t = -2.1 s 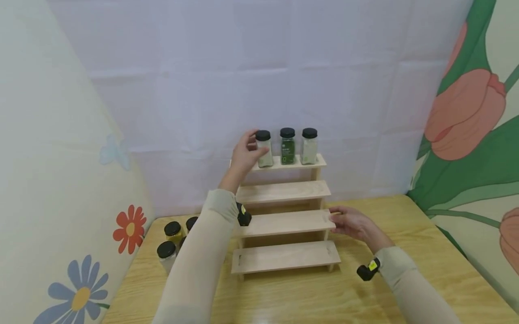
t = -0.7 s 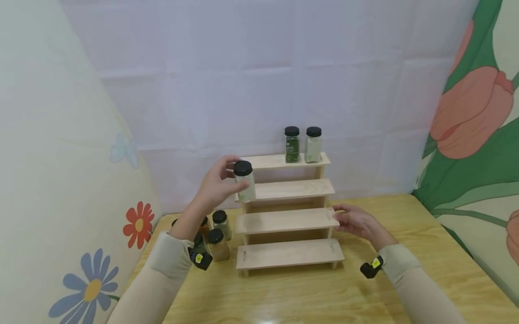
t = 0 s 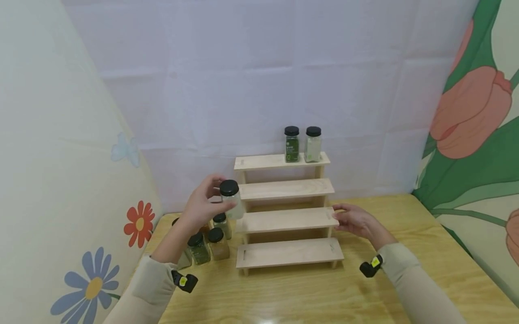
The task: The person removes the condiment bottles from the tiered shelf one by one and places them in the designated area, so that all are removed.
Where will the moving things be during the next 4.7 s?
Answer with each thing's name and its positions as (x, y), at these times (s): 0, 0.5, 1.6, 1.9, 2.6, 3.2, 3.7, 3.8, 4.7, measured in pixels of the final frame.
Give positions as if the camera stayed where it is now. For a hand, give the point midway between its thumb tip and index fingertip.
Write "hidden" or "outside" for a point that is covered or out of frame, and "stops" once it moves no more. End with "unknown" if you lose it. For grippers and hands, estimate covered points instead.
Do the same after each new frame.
black-lidded jar of white seasoning: (232, 200) (222, 210) (215, 233) (215, 240) (213, 250) (213, 257) (215, 260) stops
left hand: (217, 191) (209, 201) (203, 222) (201, 227) (200, 240) (200, 246) (202, 250) stops

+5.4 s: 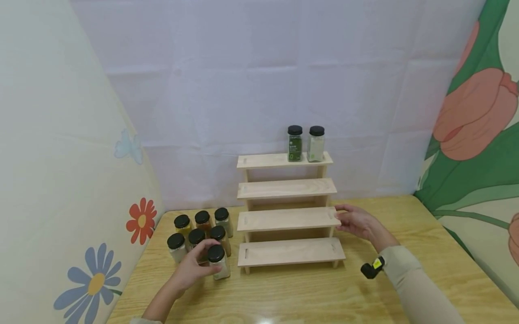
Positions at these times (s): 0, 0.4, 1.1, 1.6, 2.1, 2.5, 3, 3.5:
left hand: (206, 252) (205, 247) (222, 198) (236, 176) (246, 157) (255, 146) (263, 141) (273, 139)

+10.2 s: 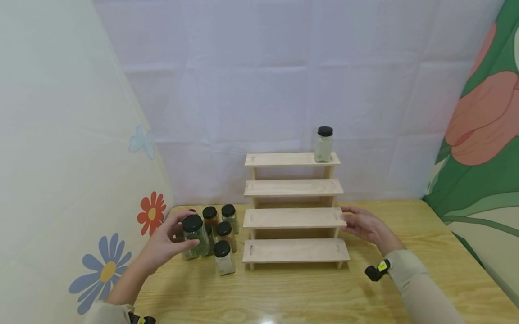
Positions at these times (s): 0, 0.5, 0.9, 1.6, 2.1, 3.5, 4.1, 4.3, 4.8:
black-lidded jar of green herbs: (195, 236) (198, 247) (199, 253) (201, 257) (202, 259) (199, 262) (204, 264) stops
left hand: (182, 226) (184, 238) (186, 243) (188, 247) (189, 249) (187, 250) (193, 213) (205, 200) (233, 173)

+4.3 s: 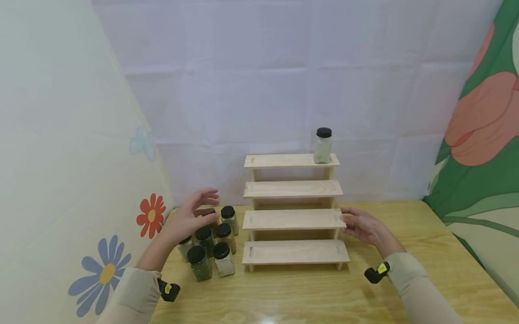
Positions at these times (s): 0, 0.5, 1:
left hand: (204, 202) (232, 175) (251, 156)

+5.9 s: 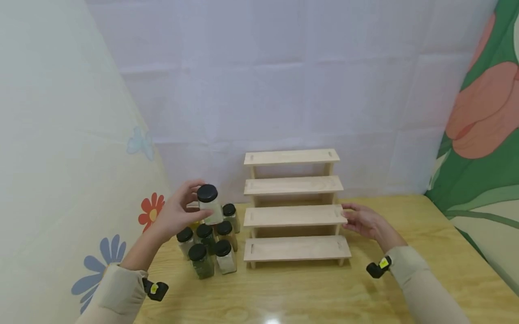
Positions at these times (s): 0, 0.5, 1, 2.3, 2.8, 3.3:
black-lidded jar of white seasoning: (210, 205) (192, 216) (179, 228) (169, 255) (175, 262) (179, 262)
left hand: (195, 196) (177, 208) (163, 219) (155, 247) (160, 255) (164, 255)

